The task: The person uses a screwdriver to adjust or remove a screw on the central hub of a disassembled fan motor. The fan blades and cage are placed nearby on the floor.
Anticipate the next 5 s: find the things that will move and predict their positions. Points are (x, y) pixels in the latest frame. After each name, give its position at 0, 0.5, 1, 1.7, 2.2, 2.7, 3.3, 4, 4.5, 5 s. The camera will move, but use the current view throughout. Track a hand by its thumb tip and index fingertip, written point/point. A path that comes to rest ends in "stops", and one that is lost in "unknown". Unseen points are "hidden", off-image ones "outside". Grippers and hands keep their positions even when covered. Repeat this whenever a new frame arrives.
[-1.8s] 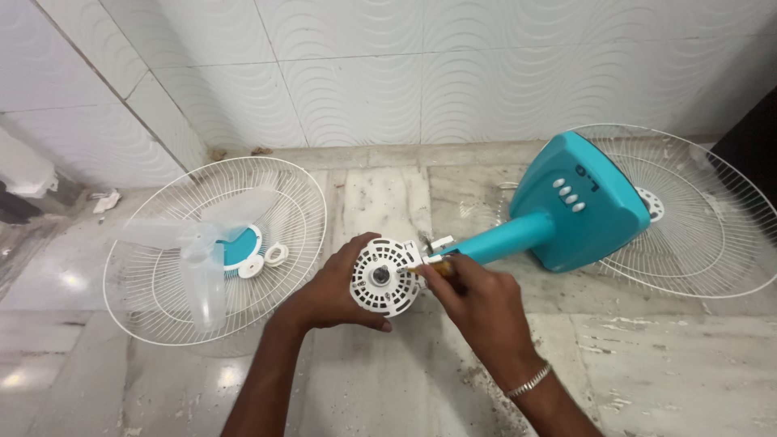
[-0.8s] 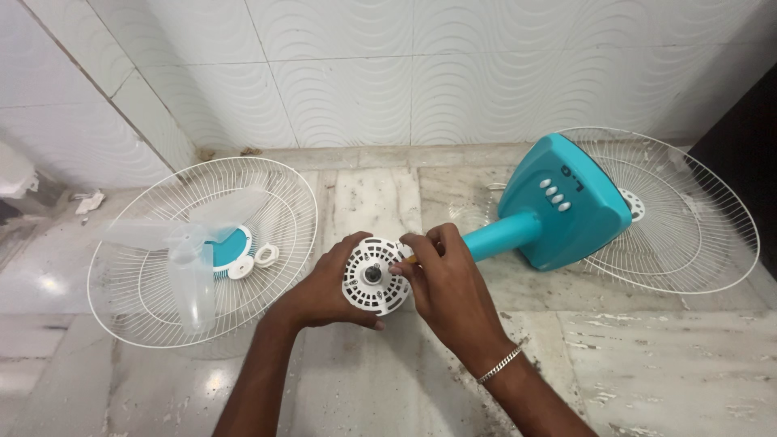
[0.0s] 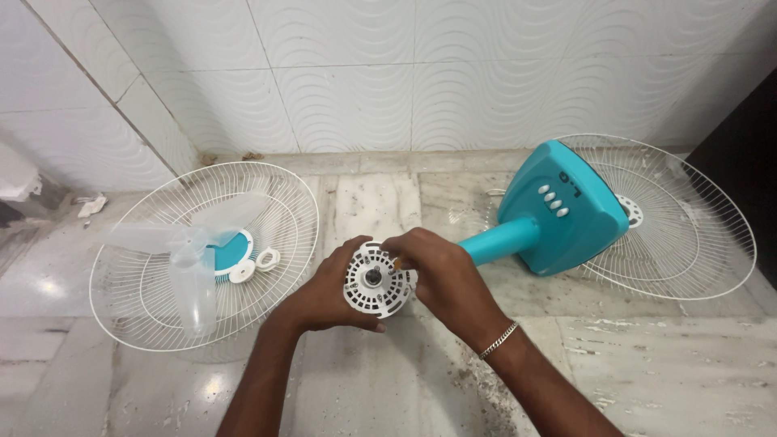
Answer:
yellow-handled screwdriver: (398, 261) hidden hidden hidden hidden hidden hidden hidden hidden (436, 263)
right hand: (412, 268)/(389, 247) (409, 268)/(403, 227) (400, 274)/(389, 257) (400, 271)/(385, 245) (399, 268)/(383, 240) (371, 265)/(378, 248) (391, 263)/(380, 233) (400, 262)/(415, 245) (403, 258)/(388, 255) (427, 267)/(431, 254)

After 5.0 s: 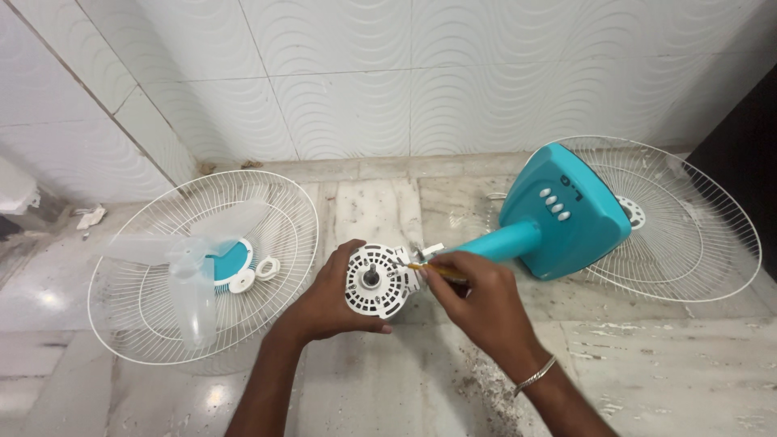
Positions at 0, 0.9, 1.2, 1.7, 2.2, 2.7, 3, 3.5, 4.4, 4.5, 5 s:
yellow-handled screwdriver: (437, 271) hidden hidden (434, 279) (429, 282) (417, 270) (409, 262) (431, 284) (428, 281) stops
right hand: (428, 275)/(432, 261) (401, 272)/(416, 272) (412, 269)/(402, 268) (420, 278)/(427, 272) (414, 284)/(422, 276) (403, 269)/(397, 269) (409, 274)/(410, 261) (416, 286)/(423, 283) (406, 281)/(422, 281) (406, 280)/(422, 283) (402, 265)/(399, 268)

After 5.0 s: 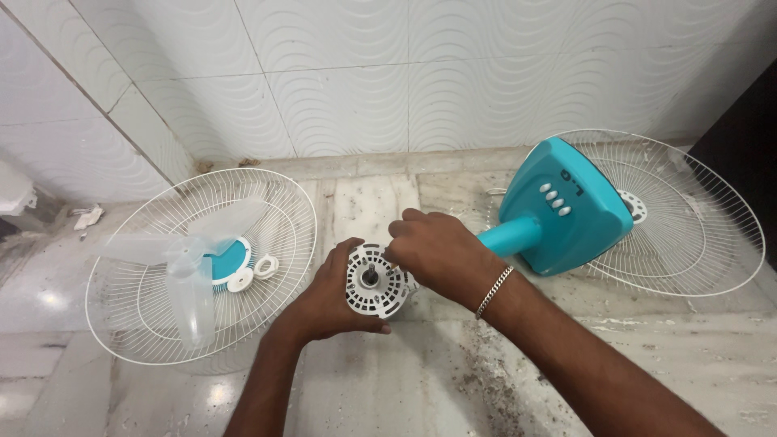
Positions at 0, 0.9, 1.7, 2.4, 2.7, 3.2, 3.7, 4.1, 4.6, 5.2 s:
yellow-handled screwdriver: (427, 275) (428, 276) (429, 272) (431, 269) (420, 278) (415, 275) (404, 270) (415, 269) (430, 268) (511, 343)
right hand: (403, 261)/(400, 264) (415, 284)/(423, 274) (409, 267)/(411, 269) (416, 276)/(419, 261) (413, 285)/(417, 277) (415, 287)/(421, 277) (408, 281)/(423, 283) (397, 257)/(403, 260) (443, 283)/(438, 265) (515, 353)/(521, 346)

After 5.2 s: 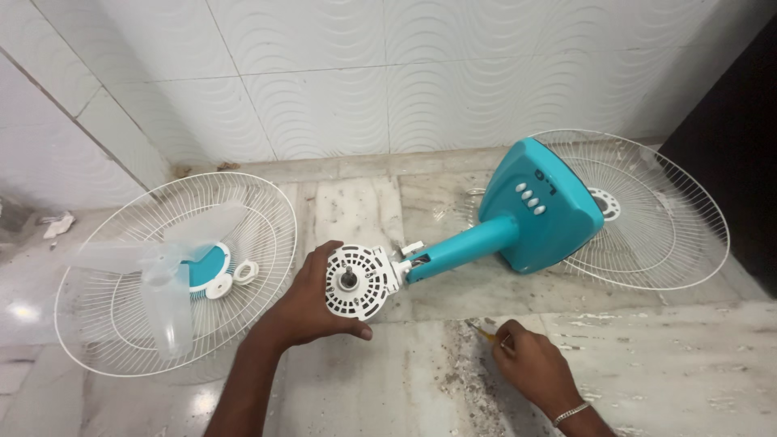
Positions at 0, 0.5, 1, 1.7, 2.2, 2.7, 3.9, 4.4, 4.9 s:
small metal screw: (365, 276) (365, 276) (365, 276) (365, 276) (369, 273) hidden hidden (508, 291) (595, 290)
left hand: (370, 338)/(338, 243) (372, 338)/(338, 243) (371, 336)/(339, 243) (371, 340)/(339, 243) (369, 331)/(339, 244) (366, 331)/(338, 245) (372, 332)/(336, 240) (368, 274)/(336, 243) (361, 267)/(344, 245)
right hand: (497, 348)/(502, 342) (488, 343)/(503, 337) (468, 316)/(467, 300) (389, 278)/(390, 265) (373, 280)/(374, 269) (369, 278)/(372, 272) (365, 270)/(373, 259) (514, 297)/(519, 292) (602, 293)/(600, 286)

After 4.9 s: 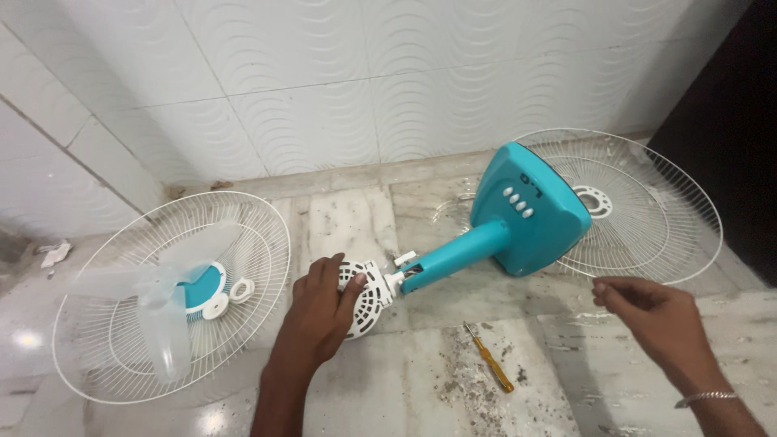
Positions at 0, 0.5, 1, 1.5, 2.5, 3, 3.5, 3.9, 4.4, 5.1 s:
yellow-handled screwdriver: (489, 359) (489, 359) (489, 359) (489, 359) (489, 359) (489, 359) (484, 355) (485, 346) (427, 283) (420, 313)
left hand: (359, 280)/(342, 258) (360, 286)/(343, 258) (362, 286)/(342, 259) (374, 286)/(360, 262) (380, 297)/(345, 264) (367, 295)/(346, 262) (363, 313)/(323, 258) (361, 348)/(329, 258) (365, 353)/(334, 263) (364, 350)/(334, 273)
right hand: (602, 293)/(600, 285) (663, 310)/(667, 300) (687, 313)/(692, 313) (688, 315)/(693, 311) (701, 300)/(704, 298) (575, 276)/(578, 272) (482, 358)/(493, 326) (493, 359)/(489, 335) (441, 303)/(434, 276) (423, 324)/(422, 309)

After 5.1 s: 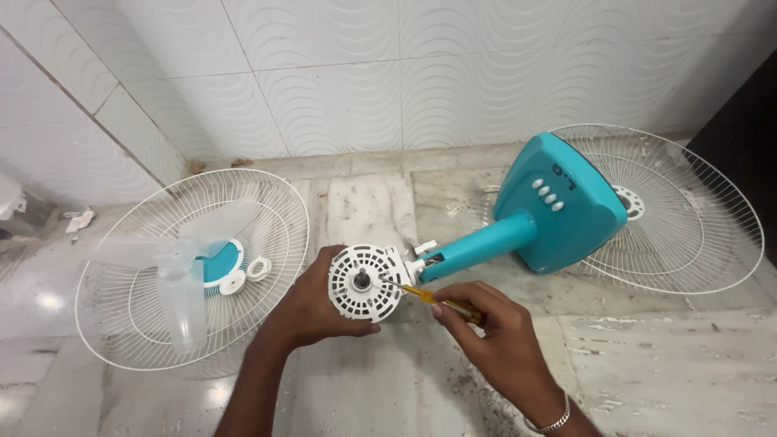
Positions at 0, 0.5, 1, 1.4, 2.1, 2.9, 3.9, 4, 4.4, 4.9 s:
teal fan stand with white motor head: (480, 246) (469, 235) (455, 232) (434, 215) (459, 206) (463, 201) (472, 197) (473, 194) (476, 188) (478, 195)
yellow-handled screwdriver: (435, 300) (476, 272) (535, 259) (533, 260) (522, 274) (489, 274) (510, 258) (517, 255) (519, 263) (517, 251)
left hand: (374, 332)/(348, 253) (373, 322)/(335, 257) (371, 326)/(326, 273) (381, 315)/(324, 274) (442, 315)/(369, 273) (417, 341)/(395, 238) (428, 323)/(403, 247) (435, 318)/(404, 247) (448, 310)/(413, 241) (446, 322)/(409, 227)
right hand: (436, 311)/(436, 296) (484, 285)/(481, 270) (536, 268)/(541, 242) (533, 267)/(534, 247) (527, 276)/(526, 266) (486, 288)/(486, 274) (483, 271)/(484, 258) (492, 269)/(490, 256) (500, 274)/(502, 253) (507, 259)/(512, 229)

